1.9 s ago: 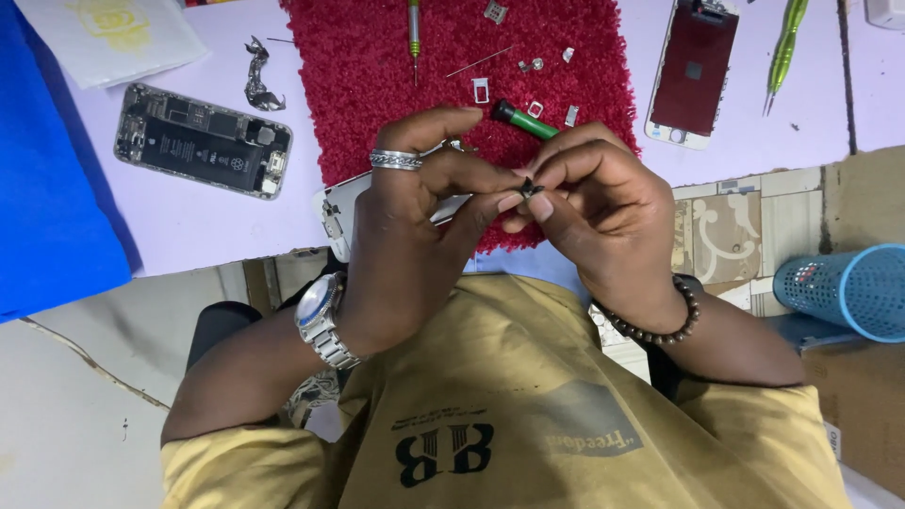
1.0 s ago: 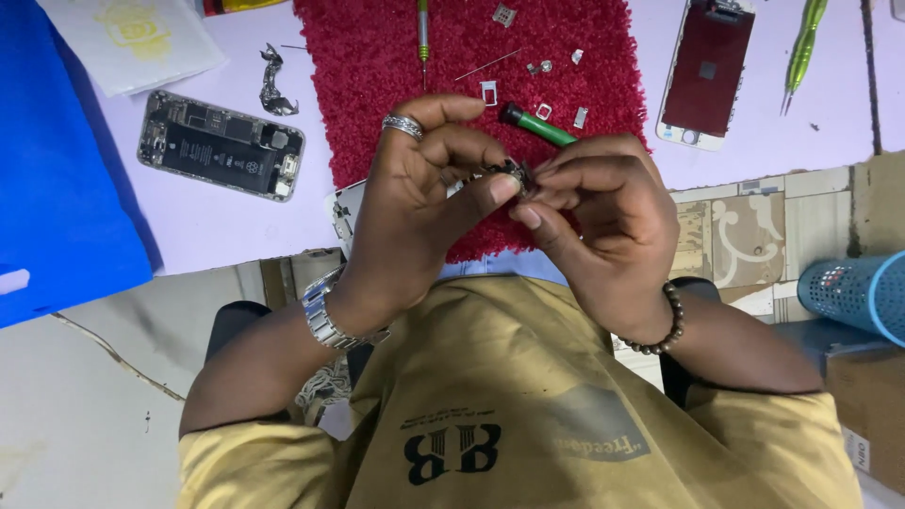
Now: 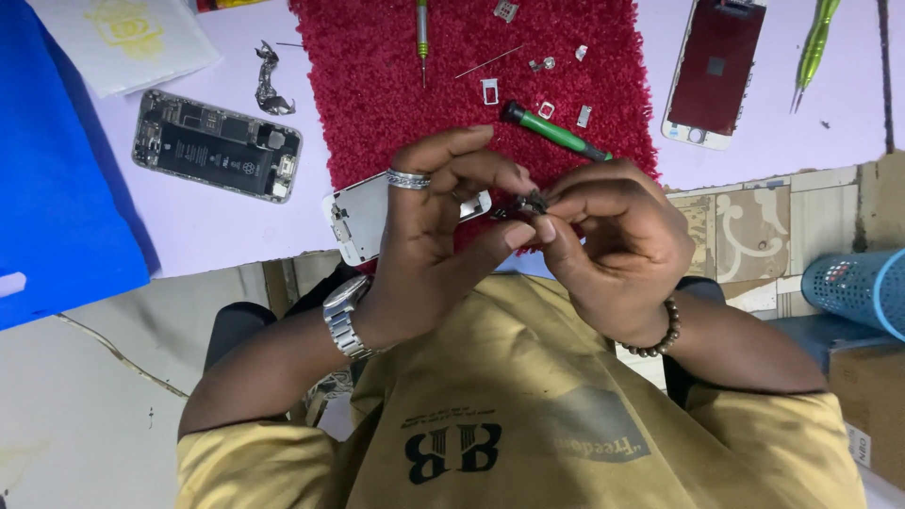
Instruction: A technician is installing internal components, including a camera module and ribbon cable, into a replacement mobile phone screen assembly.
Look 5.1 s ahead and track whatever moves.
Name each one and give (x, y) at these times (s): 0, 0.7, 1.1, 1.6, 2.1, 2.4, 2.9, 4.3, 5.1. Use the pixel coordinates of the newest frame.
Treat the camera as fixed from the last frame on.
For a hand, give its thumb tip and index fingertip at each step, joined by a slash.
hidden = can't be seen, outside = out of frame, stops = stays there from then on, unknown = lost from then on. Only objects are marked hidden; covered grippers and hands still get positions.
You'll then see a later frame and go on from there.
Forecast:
small black camera ribbon cable: (522, 206) (513, 200) (459, 175) (401, 196) (420, 247) (402, 257) (435, 253) (429, 205) (473, 247)
white phone screen assembly with silver back: (403, 209) (403, 209) (403, 209) (420, 184) (448, 233) (470, 246) (472, 247) (464, 202) (458, 192)
left hand: (520, 229)/(482, 138) (511, 211)/(510, 194) (454, 186)/(448, 173) (402, 207)/(395, 195) (420, 262)/(410, 245) (404, 267)/(401, 247) (438, 263)/(439, 247) (424, 214)/(422, 179) (470, 278)/(470, 251)
right hand: (542, 214)/(555, 212) (523, 208)/(534, 203) (545, 195)/(549, 187) (451, 320)/(433, 278) (457, 279)/(447, 276) (472, 285)/(472, 286) (479, 285)/(482, 290) (495, 220)/(507, 150) (495, 281)/(484, 239)

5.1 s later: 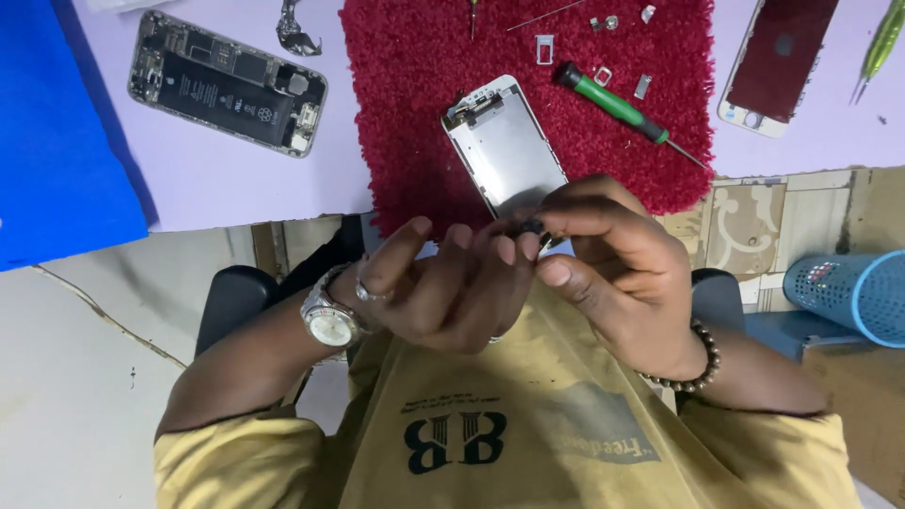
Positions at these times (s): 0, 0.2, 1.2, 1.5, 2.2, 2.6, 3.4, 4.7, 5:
small black camera ribbon cable: (527, 226) (557, 221) (531, 212) (531, 213) (530, 214) (532, 212) (531, 208) (498, 234) (507, 206)
left hand: (519, 260)/(527, 231) (528, 250)/(546, 237) (515, 222)/(510, 197) (510, 212)/(514, 196) (511, 212)/(511, 209) (510, 210)/(510, 207) (506, 206)/(506, 203) (490, 256)/(492, 240) (450, 200)/(467, 184)
right hand: (550, 265)/(539, 218) (556, 249)/(560, 211) (548, 219)/(540, 211) (541, 228)/(536, 212) (550, 216)/(549, 206) (554, 212)/(556, 222) (559, 206)/(551, 211) (516, 251)/(505, 236) (521, 217)/(520, 216)

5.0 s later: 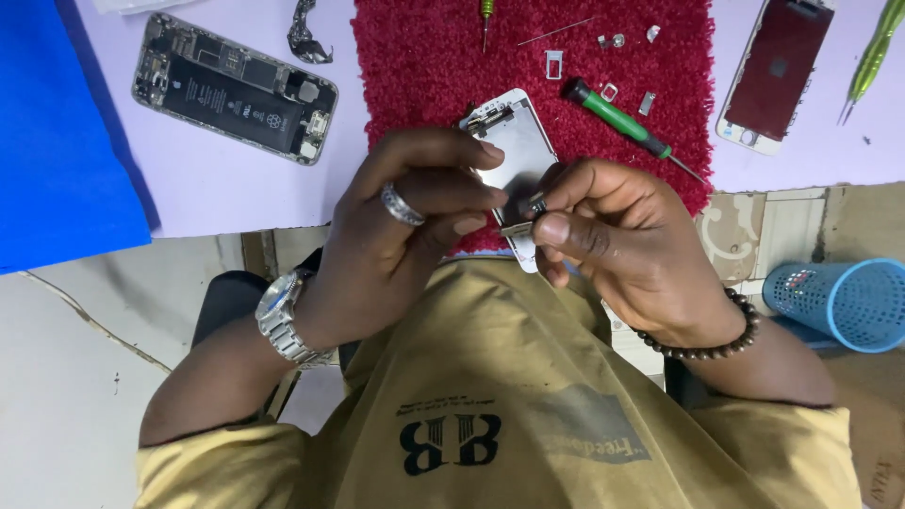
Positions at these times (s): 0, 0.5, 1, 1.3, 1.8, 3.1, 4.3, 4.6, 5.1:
small black camera ribbon cable: (529, 216) (561, 128) (536, 68) (534, 63) (531, 63) (517, 74) stops
left hand: (476, 210)/(496, 194) (475, 195)/(473, 160) (468, 142)/(474, 103) (462, 161)/(475, 136) (460, 153)/(474, 138) (450, 163)/(477, 143) stops
right hand: (544, 227)/(542, 227) (576, 135)/(582, 131) (545, 73)/(552, 66) (547, 67)/(551, 55) (542, 67)/(546, 56) (525, 76)/(532, 61) (519, 72)/(529, 55) stops

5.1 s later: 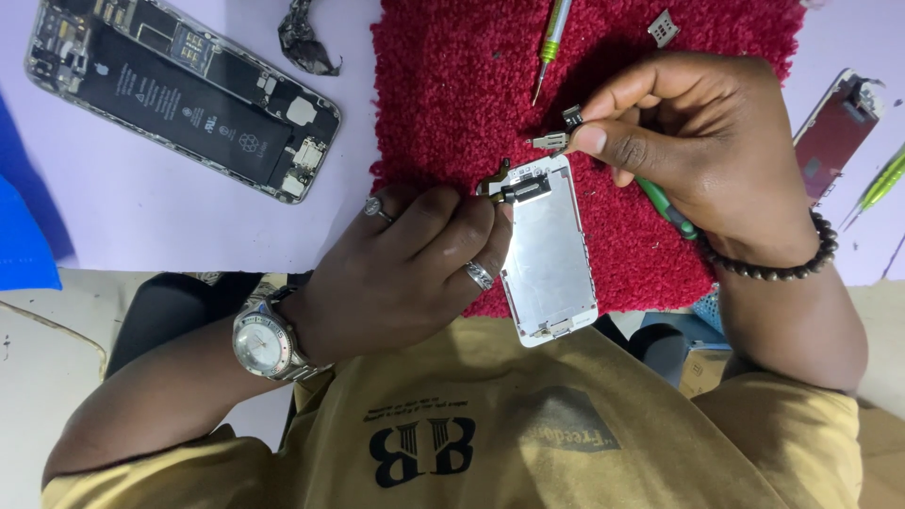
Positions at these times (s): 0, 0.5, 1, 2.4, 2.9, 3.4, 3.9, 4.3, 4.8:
small black camera ribbon cable: (563, 131) (564, 149) (563, 150) (541, 156) (544, 153) (537, 157) (537, 148) (544, 144) (551, 139)
right hand: (570, 136)/(581, 120) (565, 148)/(585, 140) (565, 154)/(577, 143) (549, 155)/(560, 156) (553, 148)/(561, 147) (547, 153)/(555, 152) (543, 139)/(552, 149) (550, 136)/(557, 145) (561, 129)/(568, 140)

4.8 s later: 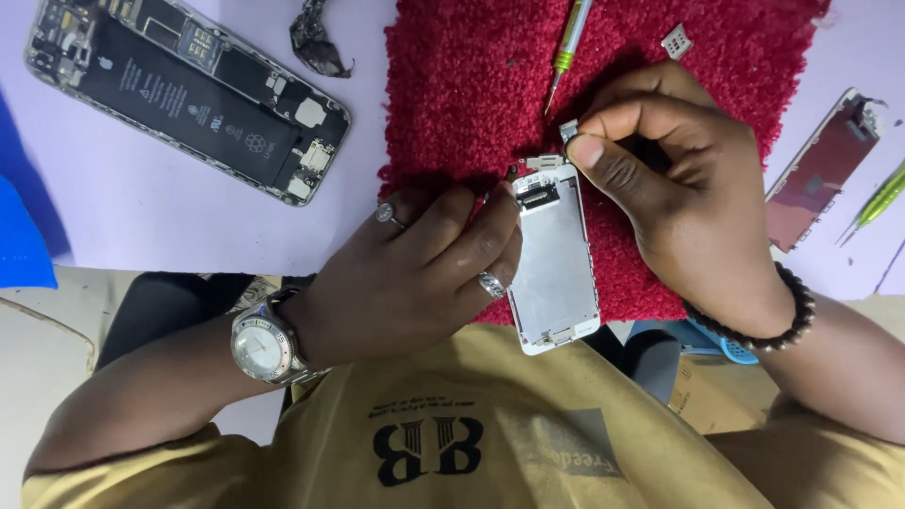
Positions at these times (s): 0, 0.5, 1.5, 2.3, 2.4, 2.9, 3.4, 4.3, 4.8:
small black camera ribbon cable: (559, 148) (578, 126) (605, 95) (569, 156) (550, 180) (512, 187) (502, 199) stops
white phone screen assembly with silver back: (552, 259) (545, 268) (517, 316) (491, 275) stops
left hand: (483, 246)/(504, 222) (565, 349)/(586, 304) (484, 386)/(537, 376) (486, 323)/(516, 297) (489, 324)/(517, 299) (488, 320)/(516, 289) (484, 300)/(512, 286) (504, 324)/(465, 211) (497, 300)/(466, 222)
right hand: (569, 139)/(576, 150) (591, 115)/(598, 127) (622, 91)/(627, 103) (588, 142)/(596, 144) (563, 173)/(580, 172) (530, 176)/(533, 177) (526, 193)/(526, 183) (525, 190)/(527, 186) (513, 191)/(519, 190)

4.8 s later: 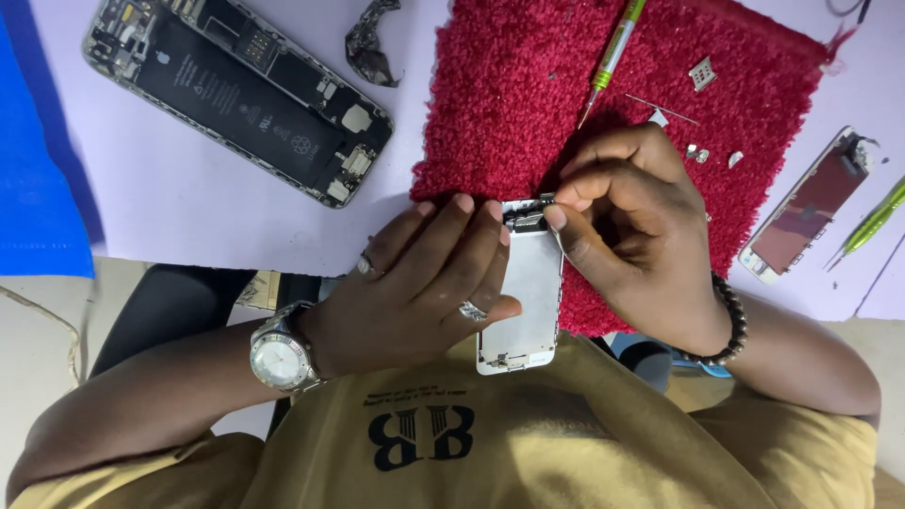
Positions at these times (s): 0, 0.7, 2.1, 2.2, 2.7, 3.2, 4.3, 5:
small black camera ribbon cable: (536, 212) (538, 207) (609, 229) (618, 237) (656, 258) (662, 261) (562, 291) (557, 283)
left hand: (528, 308)/(505, 232) (526, 312)/(511, 236) (594, 259)/(589, 244) (602, 266)/(592, 253) (653, 284)/(659, 232) (578, 292)/(674, 256) (558, 312)/(572, 268) (558, 297)/(552, 278)
right hand: (552, 205)/(558, 204) (552, 197)/(566, 211) (691, 242)/(659, 214) (672, 262)/(663, 232) (655, 296)/(667, 257) (651, 263)/(688, 256) (590, 288)/(592, 295) (578, 292)/(592, 292)

